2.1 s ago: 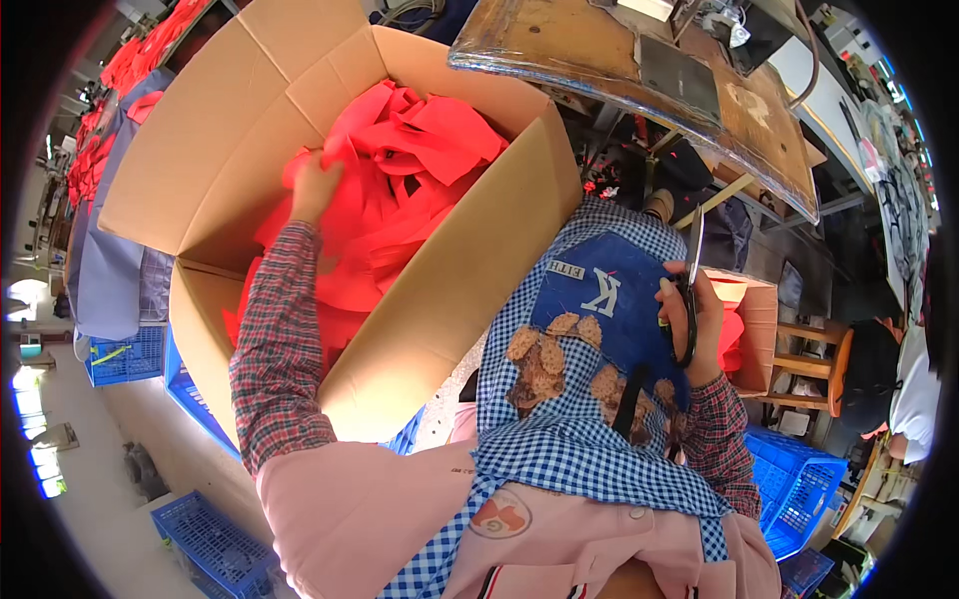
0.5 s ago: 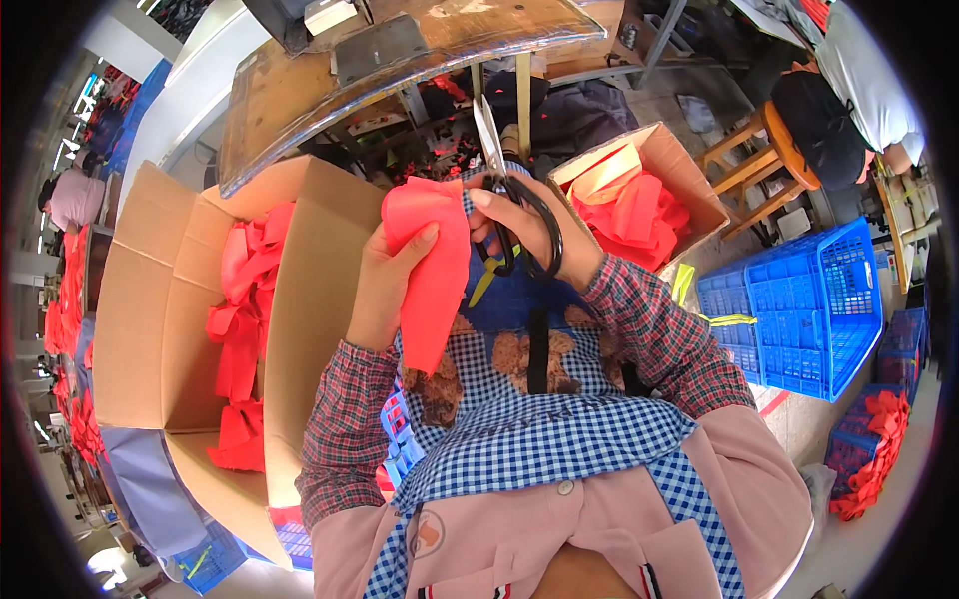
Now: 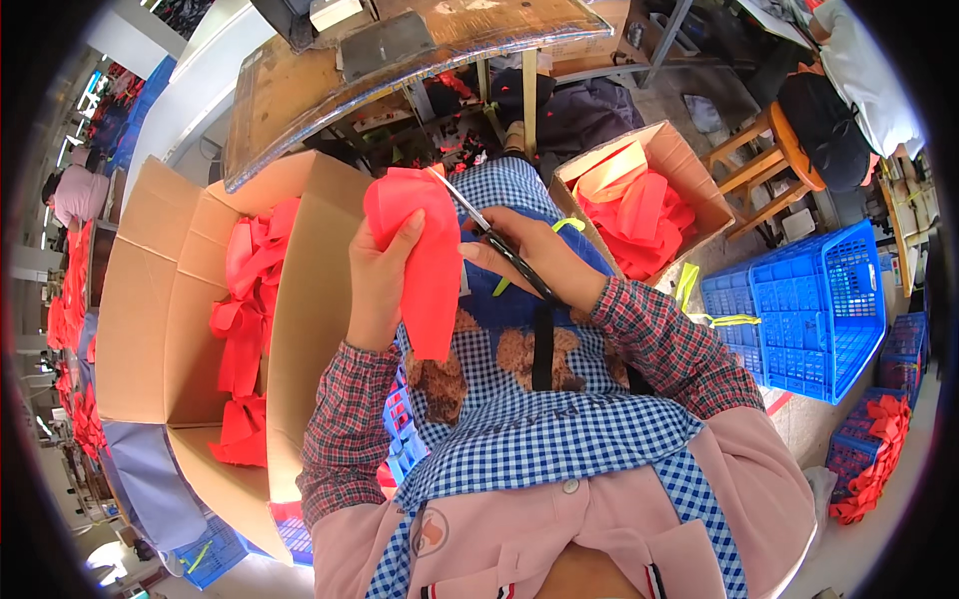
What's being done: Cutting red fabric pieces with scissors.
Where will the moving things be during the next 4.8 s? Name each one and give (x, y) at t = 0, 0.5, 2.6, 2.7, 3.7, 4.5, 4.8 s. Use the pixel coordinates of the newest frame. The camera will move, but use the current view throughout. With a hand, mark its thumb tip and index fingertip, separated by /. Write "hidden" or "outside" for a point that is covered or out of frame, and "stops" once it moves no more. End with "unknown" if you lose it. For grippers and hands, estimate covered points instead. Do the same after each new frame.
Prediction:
black-handled scissors: (491, 237) (494, 233) (513, 218) (513, 218) (524, 217) (520, 215) (502, 179)
red fabric piece: (424, 261) (427, 265) (298, 72) (298, 72) (604, 191) hidden hidden
red fabric piece: hidden hidden hidden hidden hidden (229, 292) (362, 206)
left hand: (416, 216)/(418, 199) (424, 221)/(426, 207) (313, 25)/(321, 19) (314, 25)/(323, 20) (227, 205)/(227, 181) (229, 314)/(233, 316) (341, 261)/(333, 256)
right hand: (471, 255)/(473, 234) (469, 250)/(471, 230) (494, 227)/(497, 238) (494, 228)/(495, 237) (505, 220)/(501, 224) (501, 219)/(499, 222) (470, 198)/(467, 174)

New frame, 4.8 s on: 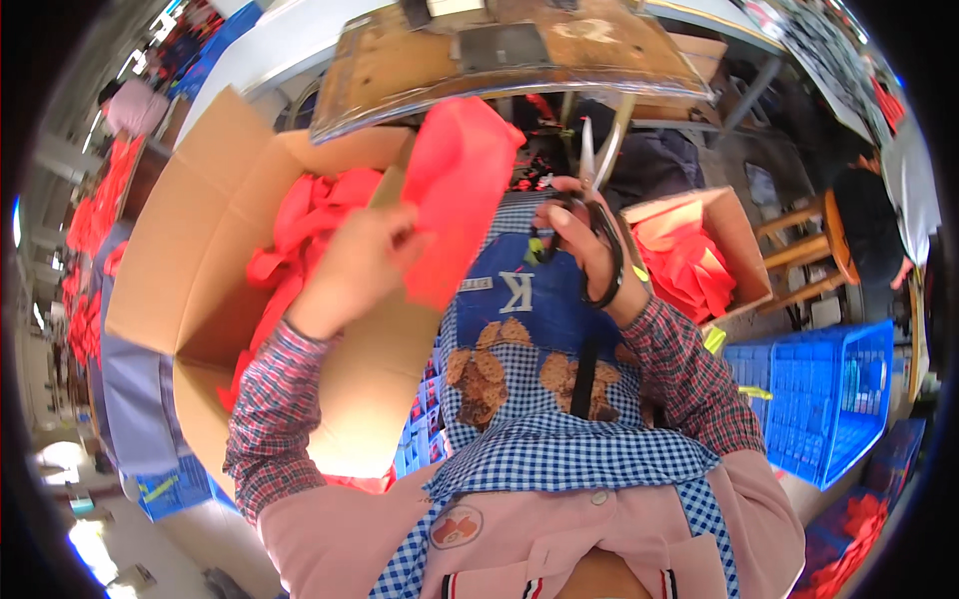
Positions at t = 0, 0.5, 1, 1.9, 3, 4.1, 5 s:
black-handled scissors: (590, 207) (611, 214) (576, 245) (577, 249) (601, 241) stops
red fabric piece: (454, 195) (524, 267) (518, 244) (514, 252) (393, 80) (459, 81) hidden
left hand: (420, 241)/(411, 235) (551, 241)/(548, 225) (525, 214)/(518, 199) (529, 222)/(520, 211) (411, 45)/(414, 38) (489, 58)/(491, 50) outside
right hand: (559, 216)/(557, 193) (574, 225)/(575, 201) (552, 251)/(562, 241) (558, 256)/(560, 257) (596, 225)/(577, 244) (586, 232)/(584, 251) (591, 232)/(581, 241)

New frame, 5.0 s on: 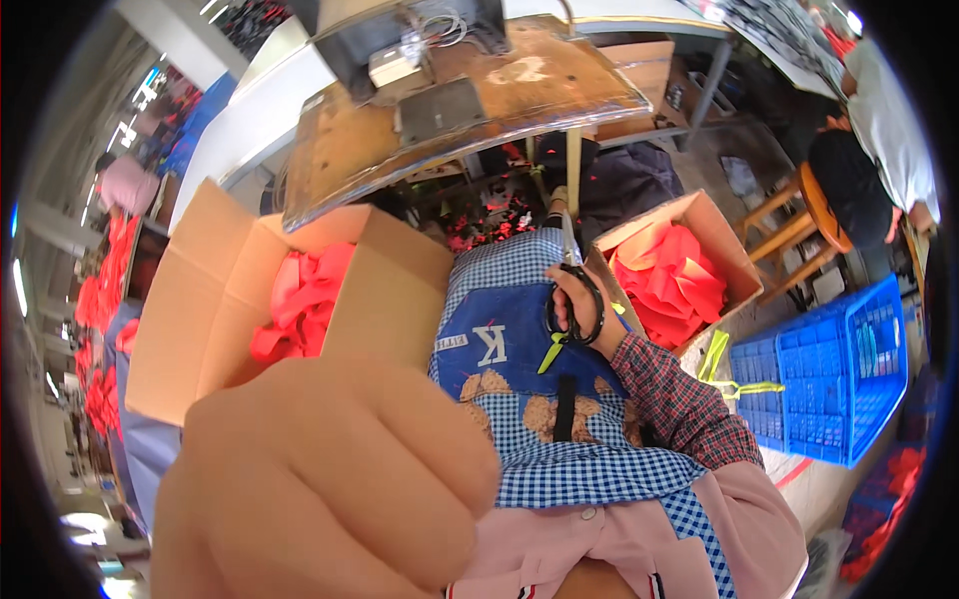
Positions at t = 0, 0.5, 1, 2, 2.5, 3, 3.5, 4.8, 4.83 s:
black-handled scissors: (572, 274) (578, 274) (580, 272) (574, 274) (580, 253) (576, 249) (583, 245) (546, 295) (547, 294)
red fabric piece: hidden hidden hidden (277, 263) (528, 310) (483, 272) (520, 308) (485, 309) (484, 309)
left hand: outside outside (234, 334)/(232, 331) (251, 289)/(255, 276) (506, 324)/(519, 313) (486, 273)/(494, 253) (514, 281)/(524, 270) (497, 282)/(493, 272) (496, 281)/(492, 272)
right hand: (556, 271)/(549, 281) (561, 270)/(551, 275) (567, 265)/(559, 272) (555, 270)/(553, 279) (550, 256)/(546, 239) (554, 247)/(547, 246) (541, 259)/(547, 232) (522, 304)/(523, 290) (522, 303)/(523, 291)

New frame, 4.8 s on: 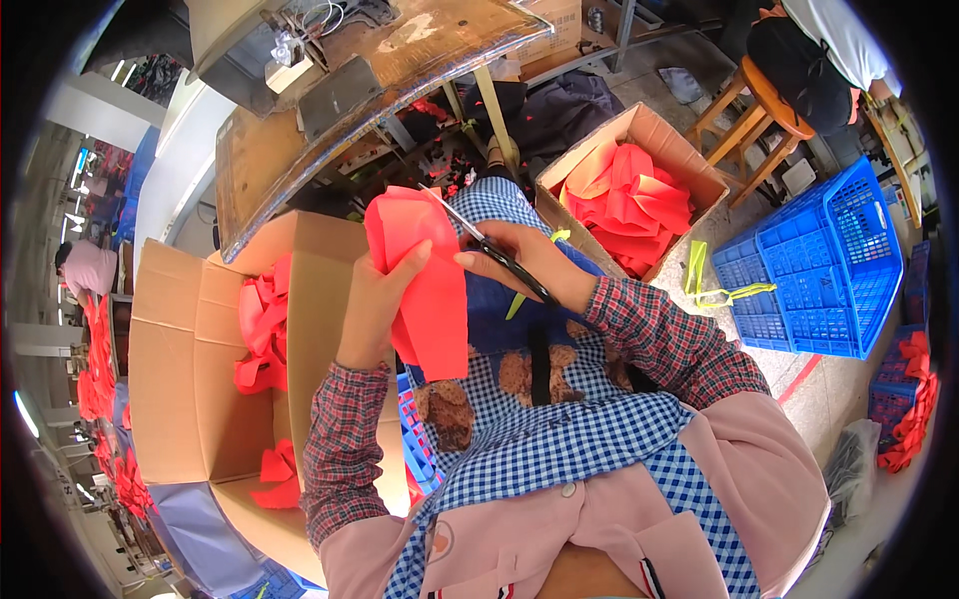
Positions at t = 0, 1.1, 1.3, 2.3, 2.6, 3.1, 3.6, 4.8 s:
black-handled scissors: (489, 247) (507, 237) (512, 223) (507, 228) (507, 227) (511, 229) (455, 209) (506, 197)
red fabric piece: (424, 280) (367, 254) (302, 224) (256, 133) (257, 136) (539, 138) hidden hidden
left hand: (426, 248)/(424, 240) (372, 218)/(376, 209) (300, 188)/(305, 179) (263, 98)/(270, 91) (266, 103)/(270, 97) (460, 37)/(455, 16) (767, 321)/(747, 340) (251, 373)/(249, 385)
right hand: (464, 263)/(464, 250) (483, 237)/(487, 262) (490, 216)/(489, 244) (489, 227)/(488, 246) (487, 230)/(492, 248) (491, 229)/(490, 244) (438, 212)/(440, 221) (495, 189)/(486, 195)

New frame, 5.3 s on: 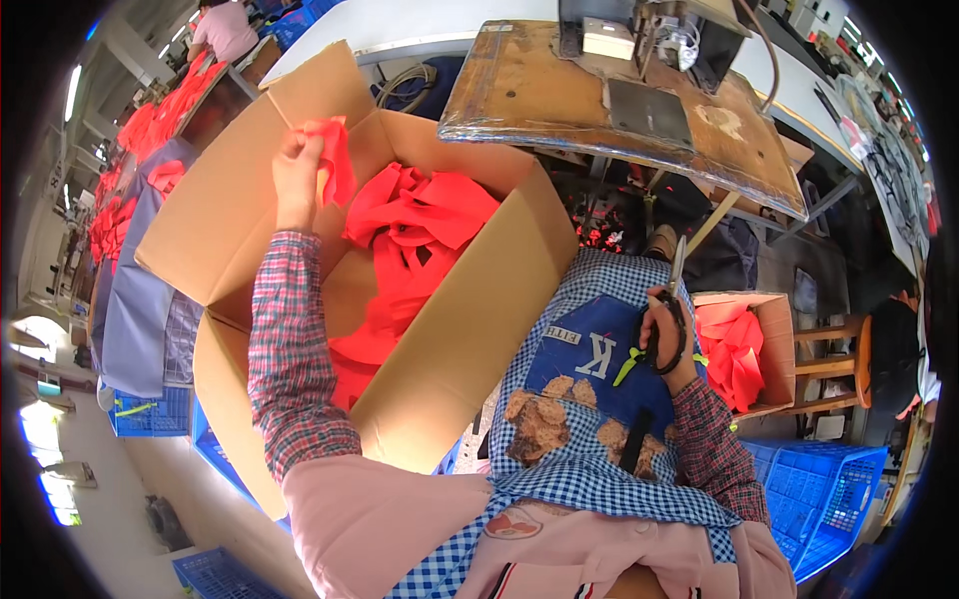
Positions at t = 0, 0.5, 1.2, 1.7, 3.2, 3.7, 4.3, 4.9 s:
black-handled scissors: (670, 299) (703, 305) (700, 293) (698, 306) (667, 326) (663, 332) (669, 323) (660, 323)
red fabric piece: (330, 159) (590, 312) (557, 320) (561, 306) (542, 291) (539, 293) (486, 141) (517, 93)
left hand: (315, 138)/(322, 135) (651, 305)/(655, 305) (648, 310)/(647, 300) (645, 289)/(646, 281) (622, 269)/(630, 264) (622, 276)/(627, 269) (548, 120)/(561, 121) (589, 57)/(620, 75)
right hand: (655, 300)/(649, 293) (661, 315)/(681, 277) (672, 298)/(682, 274) (689, 301)/(673, 294) (658, 325)/(636, 321) (654, 325)/(637, 332) (662, 311)/(644, 322) (649, 321)/(639, 327)

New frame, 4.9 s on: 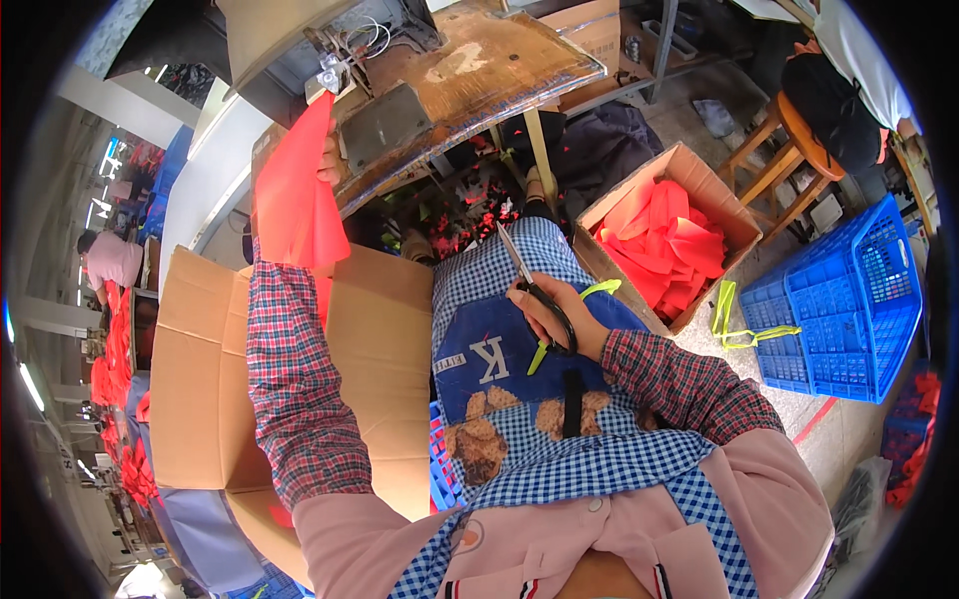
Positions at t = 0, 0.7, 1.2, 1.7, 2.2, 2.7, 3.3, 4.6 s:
black-handled scissors: (532, 288) (529, 289) (527, 289) (535, 284) (536, 284) (533, 286) (527, 279) (543, 244)
red fabric piece: (300, 192) (308, 207) (711, 216) (710, 226) stops
red fabric piece: hidden hidden hidden hidden hidden (235, 320) (484, 312) (493, 350)
left hand: (296, 138)/(334, 121) (320, 157)/(355, 138) (547, 120)/(531, 77) (307, 390)/(304, 388) (344, 395)/(348, 396) (235, 348)/(237, 337) (452, 305)/(448, 282) (484, 310)/(489, 293)
right hand: (515, 296)/(516, 304) (510, 299)/(511, 304) (510, 299)/(507, 300) (519, 295)/(516, 293) (519, 294)/(517, 292) (518, 296)/(516, 294) (512, 310)/(502, 278) (514, 268)/(510, 241)

